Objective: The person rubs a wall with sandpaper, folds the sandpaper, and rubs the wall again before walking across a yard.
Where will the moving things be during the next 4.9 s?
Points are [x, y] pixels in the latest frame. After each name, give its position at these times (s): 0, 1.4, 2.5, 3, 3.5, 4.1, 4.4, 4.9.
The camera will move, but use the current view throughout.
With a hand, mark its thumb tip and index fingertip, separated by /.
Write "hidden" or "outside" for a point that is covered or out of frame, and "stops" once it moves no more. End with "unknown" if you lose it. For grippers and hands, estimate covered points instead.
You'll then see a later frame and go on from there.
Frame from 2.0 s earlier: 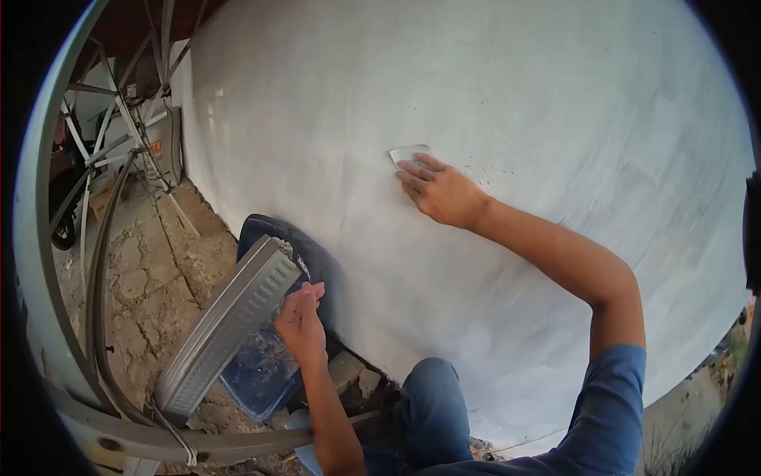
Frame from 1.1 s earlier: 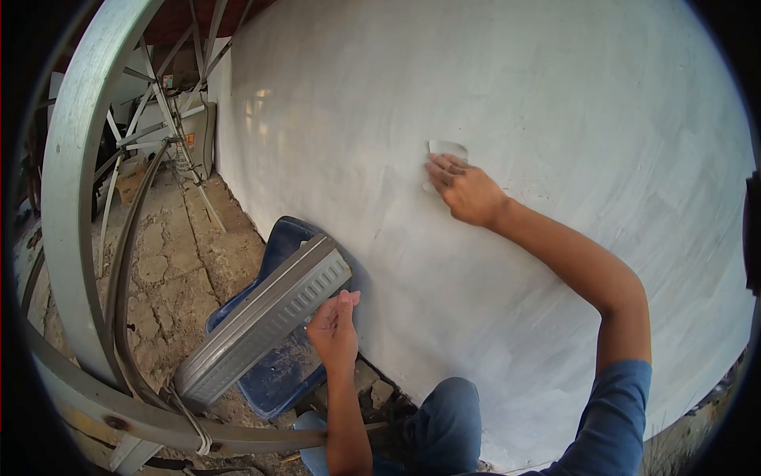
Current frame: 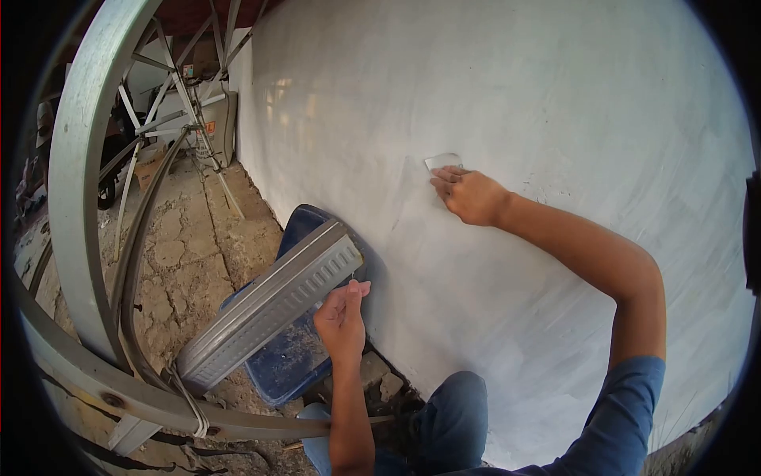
folded sandpaper piece: [442, 164] [358, 289] [366, 273] [355, 296] [395, 296] [391, 286] [387, 276] [389, 262]
right hand: [452, 188]/[448, 179] [363, 282]/[363, 280] [375, 294]/[377, 276] [359, 318]/[359, 315] [348, 347]/[355, 347] [345, 342]/[346, 339] [345, 338]/[347, 334] [367, 308]/[370, 309]

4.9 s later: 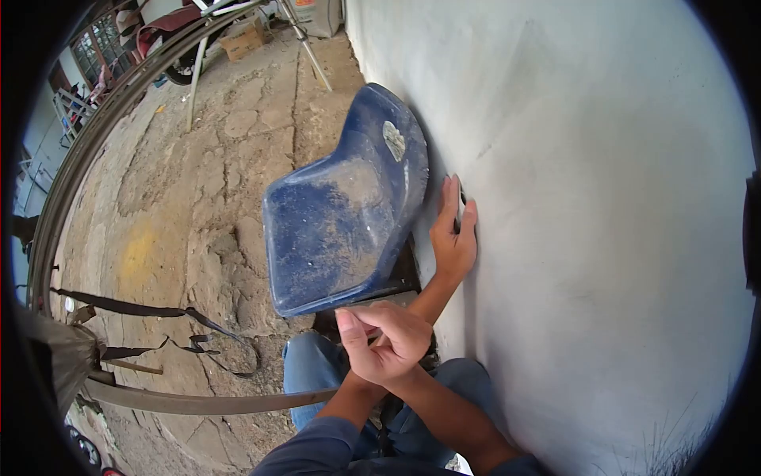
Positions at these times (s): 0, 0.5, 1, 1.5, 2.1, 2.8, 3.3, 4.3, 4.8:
folded sandpaper piece: [460, 208] [462, 212] [426, 261] [427, 244] [435, 313] [440, 329] [438, 316] [439, 321] [443, 328]
left hand: [471, 204]/[456, 179] [466, 231]/[456, 199] [433, 274]/[427, 264] [431, 255]/[427, 246] [439, 322]/[435, 310] [431, 332]/[430, 318] [439, 323]/[435, 309] [437, 315]/[440, 325] [445, 333]/[441, 328]
right hand: [343, 313]/[350, 314] [341, 307]/[346, 309] [337, 303]/[343, 304] [331, 305]/[338, 307] [322, 315]/[330, 318] [304, 335]/[314, 336] [285, 359]/[292, 359] [290, 357]/[297, 358] [294, 353]/[301, 354]

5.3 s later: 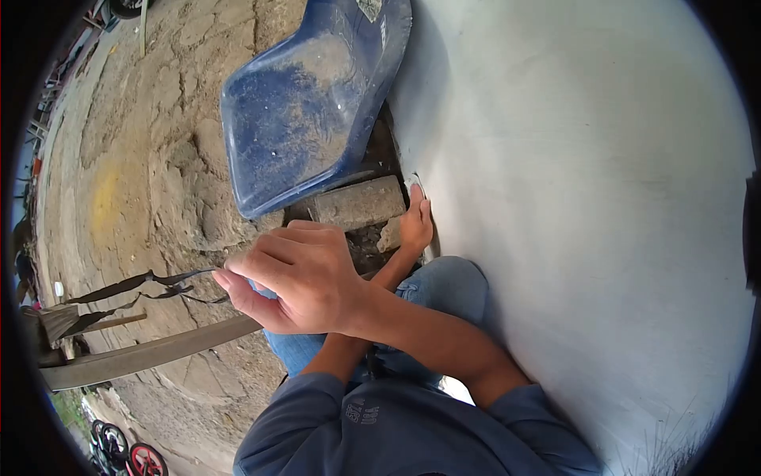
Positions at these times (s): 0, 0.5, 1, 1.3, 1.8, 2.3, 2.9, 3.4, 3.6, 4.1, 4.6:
folded sandpaper piece: [415, 186] [408, 176] [410, 199] [416, 179] [412, 184] [427, 233] [420, 204] [421, 195] [422, 190] [407, 188] [427, 235]
left hand: [424, 200]/[414, 188] [414, 190]/[409, 179] [416, 209]/[413, 197] [422, 195]/[418, 183] [419, 201]/[414, 188] [425, 241]/[425, 229] [425, 222]/[421, 207] [415, 229]/[408, 211] [423, 202]/[419, 186] [418, 203]/[413, 188] [433, 252]/[428, 232]
right hand: [225, 275]/[238, 274] [224, 277]/[238, 277] [223, 277]/[242, 279] [220, 290]/[246, 290] [215, 313]/[228, 305] [212, 324]/[224, 316] [218, 349]/[215, 339] [254, 380]/[240, 362] outside unknown

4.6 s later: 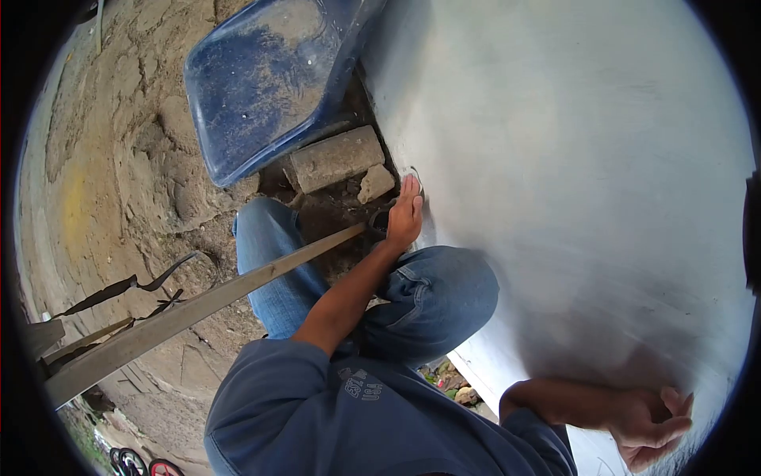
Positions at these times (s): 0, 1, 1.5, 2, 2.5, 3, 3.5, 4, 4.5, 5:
folded sandpaper piece: [410, 178] [394, 132] [403, 143] [415, 179] [370, 173] [373, 185] [375, 140] [342, 110] [343, 116] [399, 159]
left hand: [419, 195]/[411, 176] [401, 145]/[396, 136] [405, 160]/[400, 148] [411, 184]/[411, 170] [353, 178]/[367, 171] [356, 180]/[371, 180] [342, 135]/[360, 135] [308, 104]/[329, 113] [304, 107]/[336, 114] [354, 133]/[387, 155]
right hand: [686, 425]/[684, 404] [658, 428]/[662, 425] [681, 363]/[672, 348] [662, 346]/[656, 337] [639, 311]/[643, 304] [524, 212]/[549, 193] [347, 157]/[358, 122] [337, 124]/[362, 95] [351, 95]/[358, 80] [417, 158]/[421, 133]

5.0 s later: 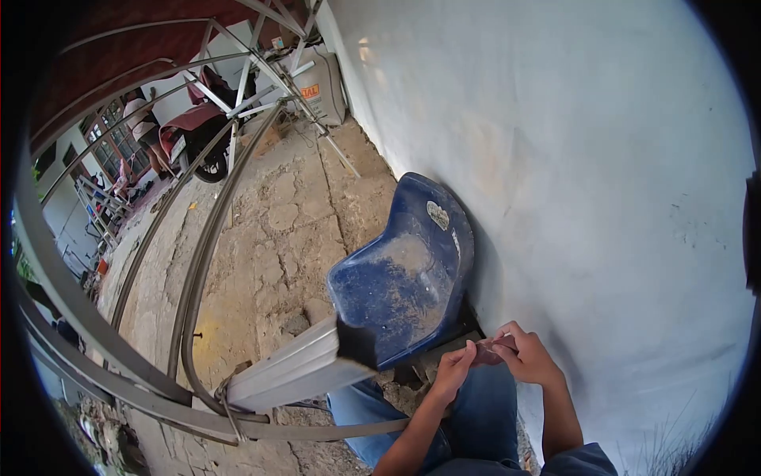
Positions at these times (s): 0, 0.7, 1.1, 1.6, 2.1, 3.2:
folded sandpaper piece: [491, 350] [687, 335] [702, 332] [701, 329] [703, 330] [528, 363]
left hand: [469, 341]/[486, 349] [447, 330]/[464, 337] [445, 315]/[463, 323] [444, 318]/[460, 323] [448, 312]/[464, 323] [521, 366]/[531, 349]
right hand: [498, 348]/[498, 337] [659, 381]/[656, 361] [677, 377]/[687, 343] [672, 378]/[685, 341] [676, 370]/[691, 332] [555, 371]/[555, 351]

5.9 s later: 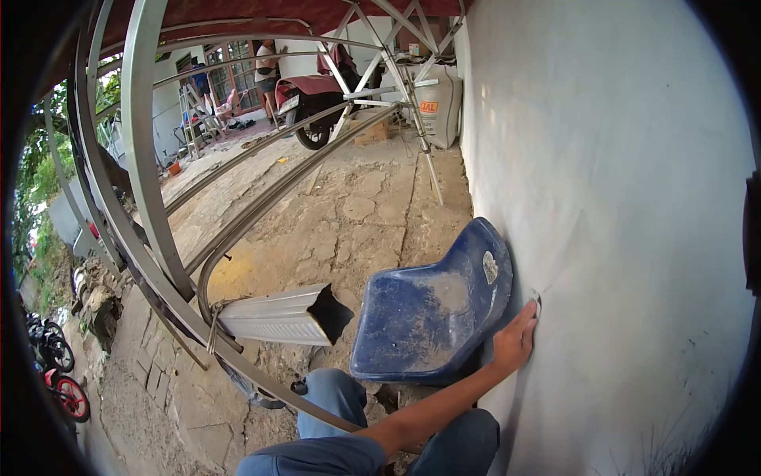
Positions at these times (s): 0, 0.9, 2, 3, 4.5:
folded sandpaper piece: [535, 303] [515, 332] [495, 347] [482, 403] [483, 421]
left hand: [534, 321]/[534, 303] [515, 348]/[515, 336] [498, 352]/[498, 354] [482, 403]/[486, 412] [485, 428]/[485, 420]
right hand: outside [487, 402]/[492, 399] [480, 399]/[482, 401] [477, 407]/[480, 407] [472, 437]/[480, 426]

